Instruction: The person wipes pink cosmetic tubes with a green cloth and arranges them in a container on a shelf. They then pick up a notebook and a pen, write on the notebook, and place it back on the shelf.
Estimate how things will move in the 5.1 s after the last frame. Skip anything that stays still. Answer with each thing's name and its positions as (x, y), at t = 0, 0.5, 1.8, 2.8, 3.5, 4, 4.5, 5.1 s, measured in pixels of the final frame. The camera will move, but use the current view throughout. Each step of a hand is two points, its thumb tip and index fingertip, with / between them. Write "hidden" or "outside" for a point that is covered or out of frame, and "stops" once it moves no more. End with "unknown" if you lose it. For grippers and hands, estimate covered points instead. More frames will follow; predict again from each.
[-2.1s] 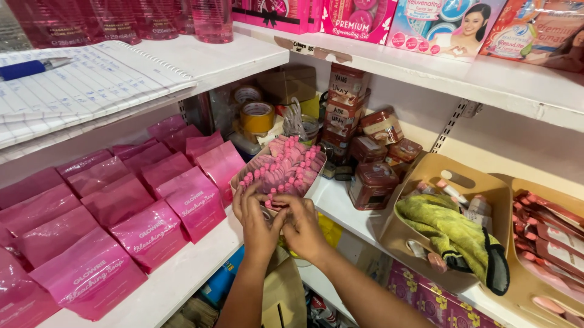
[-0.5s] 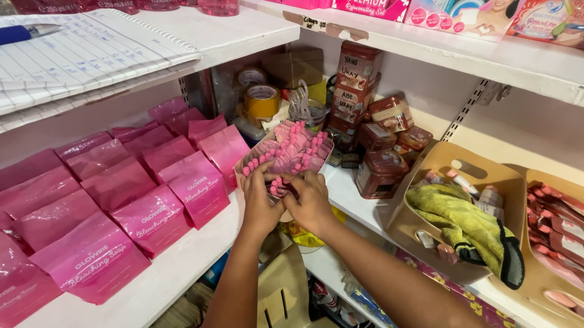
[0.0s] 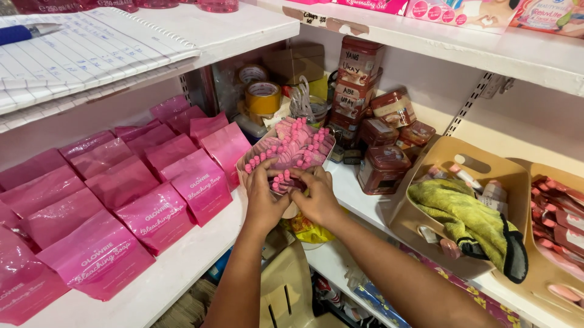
left hand: (292, 192)/(274, 160) (300, 195)/(278, 160) (305, 190)/(296, 158) (313, 199)/(300, 153) (309, 205)/(302, 149) (313, 204)/(295, 145) (308, 202)/(297, 148) (309, 194)/(298, 147)
right hand: (291, 192)/(291, 171) (310, 182)/(300, 166) (328, 181)/(311, 164) (325, 182)/(313, 171) (321, 174)/(314, 163) (316, 178)/(309, 166) (322, 169)/(311, 157) (313, 169)/(308, 159)

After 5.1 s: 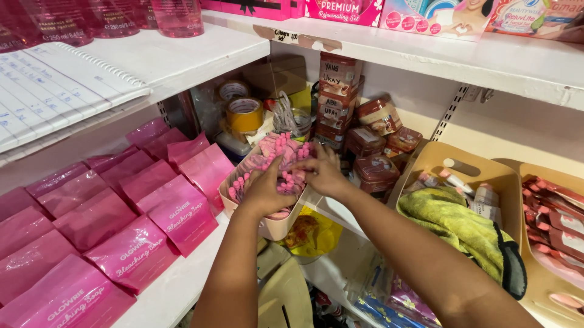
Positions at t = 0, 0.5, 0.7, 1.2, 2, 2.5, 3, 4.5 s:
right hand: (297, 176)/(292, 166) (306, 169)/(296, 161) (310, 164)/(297, 161) (321, 168)/(308, 161) (315, 168)/(305, 154) (318, 161)/(305, 141) (325, 157)/(315, 140) (309, 160)/(304, 142)

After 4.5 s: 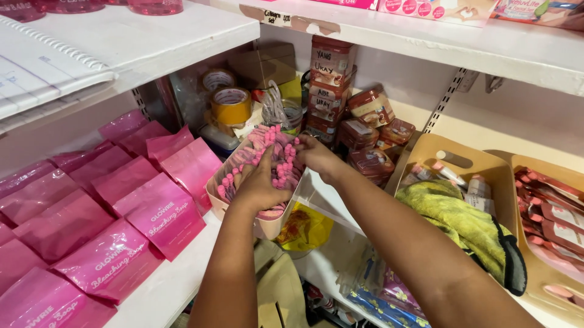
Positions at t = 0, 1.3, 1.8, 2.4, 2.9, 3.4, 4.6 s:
blue ballpoint pen: hidden hidden outside outside outside outside (480, 224)
left hand: (288, 199)/(269, 145) (279, 190)/(271, 147) (274, 226)/(280, 159) outside unknown
right hand: (298, 159)/(292, 139) (291, 178)/(283, 156) (293, 194)/(274, 167) (112, 187)/outside outside outside (415, 198)/(393, 169)

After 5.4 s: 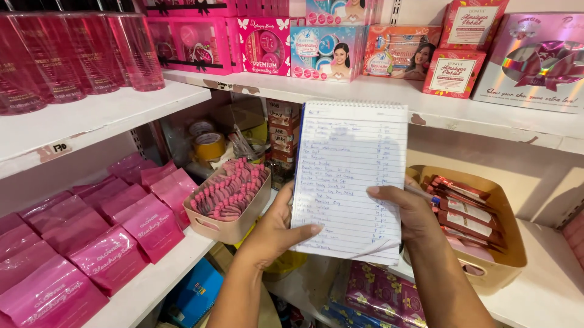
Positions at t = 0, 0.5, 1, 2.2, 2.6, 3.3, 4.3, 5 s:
blue ballpoint pen: (418, 192) (377, 210) (362, 230) (371, 245) (377, 245) (379, 154) (322, 184) (335, 170)
left hand: (319, 227)/(308, 180) (301, 230)/(277, 191) (289, 229)/(282, 207) (271, 221)/(275, 204) (260, 221)/(270, 207) (248, 243)/(255, 231) (252, 249)/(262, 237) (278, 181)/(279, 175)
right hand: (374, 190)/(368, 171) (352, 207)/(359, 199) (334, 231)/(359, 215) (352, 233)/(359, 237) (360, 229)/(355, 233) (363, 140)/(361, 144) (301, 202)/(299, 195) (308, 190)/(314, 172)

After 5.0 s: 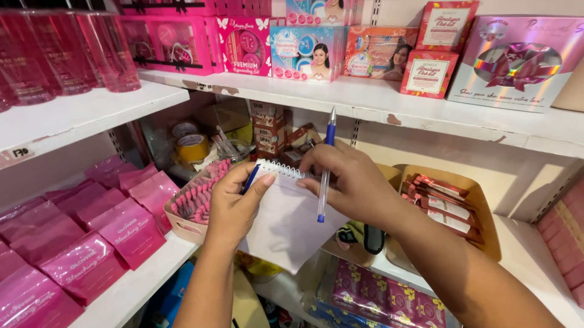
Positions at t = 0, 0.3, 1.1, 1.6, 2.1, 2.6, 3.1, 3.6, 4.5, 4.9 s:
blue ballpoint pen: (327, 166) (336, 182) (375, 155) (368, 173) (385, 182) (346, 179) (387, 190) (403, 180) (398, 189) (413, 189)
left hand: (271, 178)/(272, 172) (283, 175)/(284, 169) (345, 215)/(340, 175) (277, 176)/(279, 164) (282, 181)/(288, 173) (307, 188)/(311, 177) (349, 212)/(345, 193) (350, 204)/(351, 186) (351, 206)/(352, 172) (360, 205)/(360, 172)
right hand: (301, 186)/(307, 168) (312, 194)/(313, 174) (346, 148)/(351, 128) (341, 168)/(344, 154) (357, 195)/(383, 191) (322, 169)/(313, 159) (358, 163)/(345, 176) (353, 165)/(363, 182) (339, 174)/(358, 189) (348, 170)/(366, 185)

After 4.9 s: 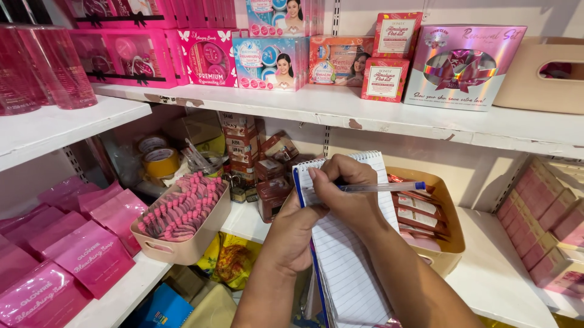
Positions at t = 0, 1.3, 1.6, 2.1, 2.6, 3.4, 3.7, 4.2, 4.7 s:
blue ballpoint pen: (372, 188) (577, 126) outside outside outside outside outside outside outside
small pink and white spout pouch: hidden hidden hidden hidden hidden (536, 22) outside outside (541, 18)
left hand: (326, 206)/(326, 175) (402, 161)/(414, 143) (465, 109)/(478, 86) (497, 54)/(501, 38) (497, 50)/(495, 34) (495, 67)/(486, 49) (497, 65)/(490, 47) (499, 62)/(489, 44) (492, 65)/(490, 44)
right hand: (312, 174)/(330, 188) (579, 99)/(474, 93) outside (554, 31)/(547, 24) (518, 49)/(509, 39) (549, 20)/(543, 25) outside outside outside

